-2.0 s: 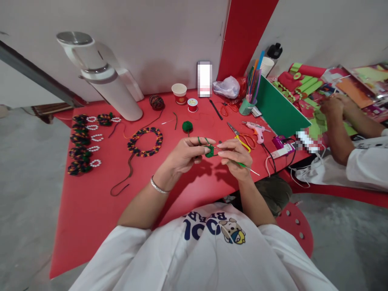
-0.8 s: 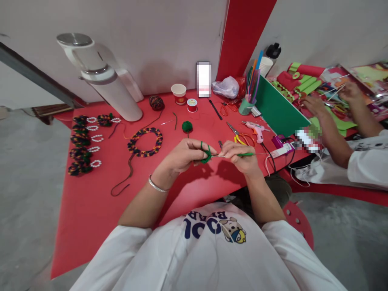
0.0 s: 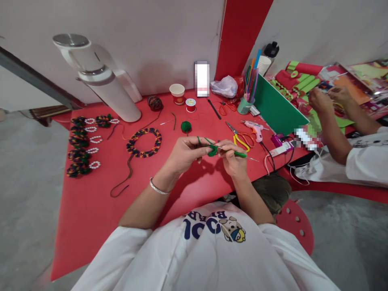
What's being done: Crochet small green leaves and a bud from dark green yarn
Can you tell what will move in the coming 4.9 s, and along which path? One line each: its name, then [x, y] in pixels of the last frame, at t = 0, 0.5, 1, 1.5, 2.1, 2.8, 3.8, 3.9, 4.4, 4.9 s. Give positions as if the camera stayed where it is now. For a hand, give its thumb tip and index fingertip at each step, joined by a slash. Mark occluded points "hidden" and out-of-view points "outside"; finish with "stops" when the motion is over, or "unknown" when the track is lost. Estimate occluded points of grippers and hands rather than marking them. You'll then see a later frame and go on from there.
green-handled crochet hook: [236, 154] [236, 153] [237, 155] [230, 155] [233, 153] [234, 154] [239, 150] [239, 151] [228, 166] [215, 162]
small green crocheted leaf: [213, 150] [214, 150] [215, 151] [214, 146] [218, 144] [215, 148] [214, 148] [213, 147] [211, 145] [197, 144]
left hand: [215, 150]/[214, 146] [217, 152]/[213, 143] [216, 153]/[215, 145] [218, 148]/[214, 145] [216, 143]/[214, 131] [215, 143]/[212, 134] [216, 145]/[211, 134] [215, 144]/[210, 134] [214, 145]/[207, 131] [200, 139]/[194, 129]
right hand: [227, 153]/[219, 150] [229, 151]/[221, 149] [224, 154]/[219, 151] [218, 147]/[217, 143] [223, 145]/[220, 141] [220, 151]/[218, 149] [227, 152]/[221, 152] [225, 152]/[220, 152] [214, 157]/[208, 154] [202, 155]/[195, 149]

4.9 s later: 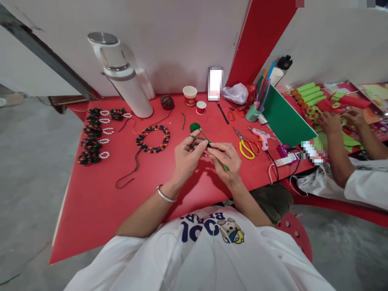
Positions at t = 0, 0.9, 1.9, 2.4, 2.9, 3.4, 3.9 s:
green-handled crochet hook: [223, 165] [214, 165] [223, 164] [232, 168] [227, 159] [227, 159] [231, 156]
small green crocheted leaf: [207, 145] [206, 148] [202, 151] [203, 155] [208, 156] stops
left hand: [212, 141]/[205, 131] [209, 144]/[201, 128] [203, 147]/[198, 132] [204, 148]/[200, 136] [209, 150]/[206, 137] [210, 153]/[206, 137] [213, 152]/[209, 139]
right hand: [211, 156]/[206, 150] [205, 156]/[198, 152] [207, 160]/[201, 158] [212, 165]/[207, 164] [216, 158]/[209, 155] [215, 157]/[209, 153] [221, 152]/[213, 150]

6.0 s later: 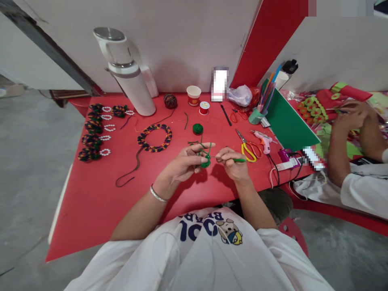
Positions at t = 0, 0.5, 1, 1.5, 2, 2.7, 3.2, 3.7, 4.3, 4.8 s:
small green crocheted leaf: [205, 162] [209, 163] [212, 155] [219, 157] [219, 156] [220, 154] [223, 153] [219, 153] stops
left hand: [209, 161]/[214, 145] [212, 162]/[216, 148] [216, 154]/[212, 141] [211, 151]/[211, 143] [222, 154]/[214, 124] [223, 154]/[213, 119] [223, 153]/[211, 118] [221, 151]/[208, 118] [221, 148]/[207, 122] [220, 148]/[205, 119]
right hand: [227, 163]/[222, 159] [230, 160]/[221, 159] [218, 158]/[217, 153] [232, 156]/[225, 154] [230, 158]/[224, 155] [233, 156]/[227, 154] [236, 152]/[229, 151] [231, 157]/[226, 155] stops

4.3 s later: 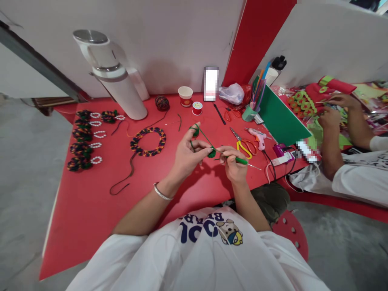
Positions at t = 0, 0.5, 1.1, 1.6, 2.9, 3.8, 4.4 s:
green-handled crochet hook: [238, 160] [238, 160] [233, 167] [233, 167] [240, 166] [243, 165] [235, 165]
small green crocheted leaf: [212, 153] [211, 151] [211, 150] [212, 152] [210, 158] [206, 162] [213, 157]
left hand: [215, 148]/[200, 123] [214, 148]/[198, 120] [210, 147]/[202, 124] [211, 149]/[196, 121] [214, 154]/[204, 125] [212, 158]/[213, 133] [216, 156]/[209, 123]
right hand: [229, 157]/[223, 155] [228, 157]/[222, 155] [220, 159]/[215, 156] [219, 158]/[214, 154] [227, 166]/[219, 165] [229, 168]/[222, 168] [221, 161]/[217, 156]

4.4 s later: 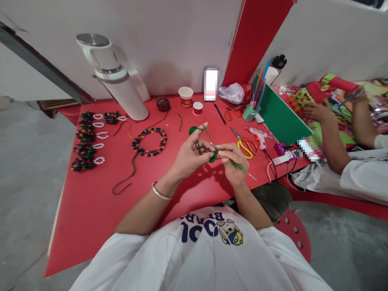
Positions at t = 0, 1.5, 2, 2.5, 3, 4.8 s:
green-handled crochet hook: [235, 163] [234, 160] [235, 156] [237, 153] [227, 155] [212, 160]
small green crocheted leaf: [213, 156] [214, 155] [215, 158] [214, 159] [190, 160] [210, 155]
left hand: [216, 155]/[209, 123] [219, 153]/[208, 126] [219, 157]/[207, 125] [218, 158]/[216, 139] [192, 157]/[184, 146] [180, 154]/[182, 155]
right hand: [221, 160]/[217, 155] [222, 154]/[218, 149] [223, 153]/[217, 150] [224, 150]/[221, 147] [220, 147]/[213, 156] [210, 155]/[213, 155]

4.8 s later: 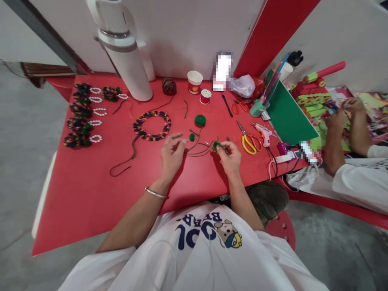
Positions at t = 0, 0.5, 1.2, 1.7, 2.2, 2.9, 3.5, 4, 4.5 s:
scissors with yellow and red handles: [247, 139] [247, 138] [251, 142] [232, 168] [221, 166] [220, 165] [230, 163] [240, 154] [250, 139]
left hand: [187, 140]/[188, 142] [189, 147]/[191, 148] [199, 144]/[200, 147] [200, 141]/[197, 145] [206, 136]/[201, 142] [202, 134]/[198, 130] [218, 146]/[214, 154] [218, 151]/[221, 154] [181, 142]/[181, 137]
right hand: [217, 146]/[220, 146] [241, 141]/[240, 138] [248, 150]/[252, 135] [234, 169]/[220, 166] [223, 164]/[208, 165] [222, 164]/[206, 164] [233, 158]/[214, 162] [242, 149]/[225, 150] [236, 145]/[234, 141]

